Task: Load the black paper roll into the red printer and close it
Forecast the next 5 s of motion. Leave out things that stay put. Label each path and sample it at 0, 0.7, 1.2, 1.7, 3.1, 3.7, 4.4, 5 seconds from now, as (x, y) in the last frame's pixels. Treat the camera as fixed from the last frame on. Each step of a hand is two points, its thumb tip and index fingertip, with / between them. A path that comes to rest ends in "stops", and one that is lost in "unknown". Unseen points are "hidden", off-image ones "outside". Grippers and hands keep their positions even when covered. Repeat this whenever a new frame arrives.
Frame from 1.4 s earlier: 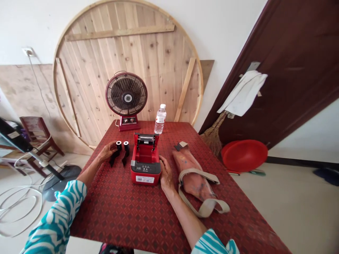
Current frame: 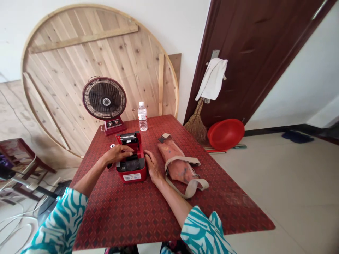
black paper roll: (130, 157) hidden hidden hidden (131, 158) (130, 155) (129, 152) (106, 150)
left hand: (132, 155)/(135, 154) (126, 170)/(128, 169) (118, 165)/(124, 161) (117, 163)/(118, 158) (118, 161)/(118, 154) (131, 157)/(135, 157) (126, 153)/(130, 145) (108, 150)/(106, 147)
right hand: (147, 154)/(144, 150) (143, 148)/(138, 143) (145, 160)/(138, 154) unknown

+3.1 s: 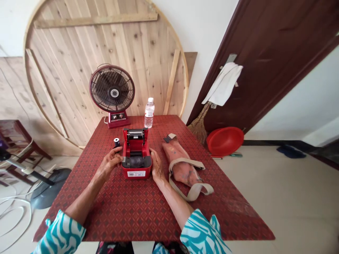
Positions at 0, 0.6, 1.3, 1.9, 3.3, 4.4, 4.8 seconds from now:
black paper roll: (117, 143) (117, 143) (117, 143) (117, 143) (137, 149) (137, 155) (137, 155)
black paper roll: (136, 154) (136, 151) (136, 147) (109, 143) stops
left hand: (123, 155)/(123, 149) (135, 153)/(139, 153) (132, 149)/(137, 141) (111, 143)/(109, 139) (139, 151)/(141, 148) (137, 164)/(139, 162) (138, 171)/(139, 164)
right hand: (153, 152)/(148, 148) (152, 152)/(147, 148) (151, 153)/(147, 149) (151, 153)/(147, 150) (151, 153)/(146, 148) (156, 142)/(151, 138) (150, 132)/(144, 129)

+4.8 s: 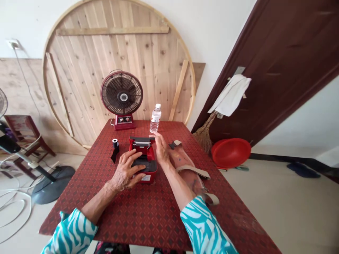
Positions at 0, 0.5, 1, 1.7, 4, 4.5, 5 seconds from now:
black paper roll: (143, 158) hidden hidden hidden (143, 154) (129, 136) (125, 140)
left hand: (143, 174)/(145, 168) (131, 163)/(134, 157) (124, 157)/(126, 152) (129, 159)/(129, 152) (140, 155)/(144, 152) (130, 140)/(131, 134) (123, 141)/(124, 137)
right hand: (157, 137)/(151, 134) (157, 161)/(149, 154) (164, 158)/(157, 150) (158, 159)/(154, 154) (153, 155)/(153, 151) (156, 156)/(152, 152) (157, 158)/(153, 153)

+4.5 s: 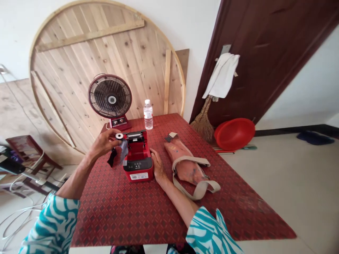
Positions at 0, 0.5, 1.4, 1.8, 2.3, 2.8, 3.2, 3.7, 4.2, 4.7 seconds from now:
black paper roll: hidden hidden (109, 147) (136, 151) (135, 156) (138, 157) stops
left hand: (122, 143)/(122, 136) (120, 144)/(120, 140) (112, 147)/(111, 144) (134, 155)/(138, 147) (136, 157)/(143, 157) (136, 165)/(140, 164) (134, 164)/(134, 156) (130, 163)/(132, 155) (118, 160)/(121, 157) (125, 162)/(125, 154)
right hand: (152, 154)/(149, 150) (153, 155)/(150, 150) (153, 154)/(149, 149) (152, 153)/(148, 149) (153, 153)/(148, 149) (155, 145)/(151, 141) (149, 139)/(143, 137) (152, 157)/(144, 151) unknown

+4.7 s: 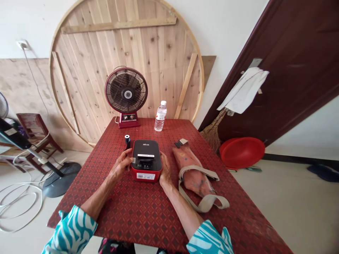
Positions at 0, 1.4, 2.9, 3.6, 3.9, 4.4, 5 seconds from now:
black paper roll: (128, 140) (128, 140) (128, 140) (128, 140) (124, 139) (118, 137) (133, 147)
black paper roll: (147, 155) (147, 155) (126, 133) (123, 141) stops
left hand: (133, 157)/(132, 149) (135, 154)/(136, 148) (128, 137)/(126, 130) (122, 137)/(123, 132) (125, 138)/(129, 135) (119, 133)/(120, 129) (147, 156)/(152, 151)

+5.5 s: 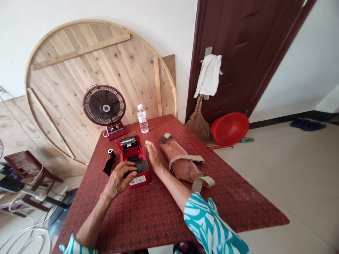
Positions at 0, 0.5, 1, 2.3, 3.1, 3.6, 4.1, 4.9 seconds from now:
left hand: (134, 171)/(136, 168) (135, 177)/(136, 173) (125, 172)/(127, 165) (118, 167)/(121, 159) (121, 165)/(122, 159) (123, 166)/(123, 160) (123, 168)/(123, 161) (135, 162)/(139, 161)
right hand: (148, 144)/(144, 141) (145, 149)/(139, 148) (148, 159)/(140, 155) (151, 156)/(147, 151) stops

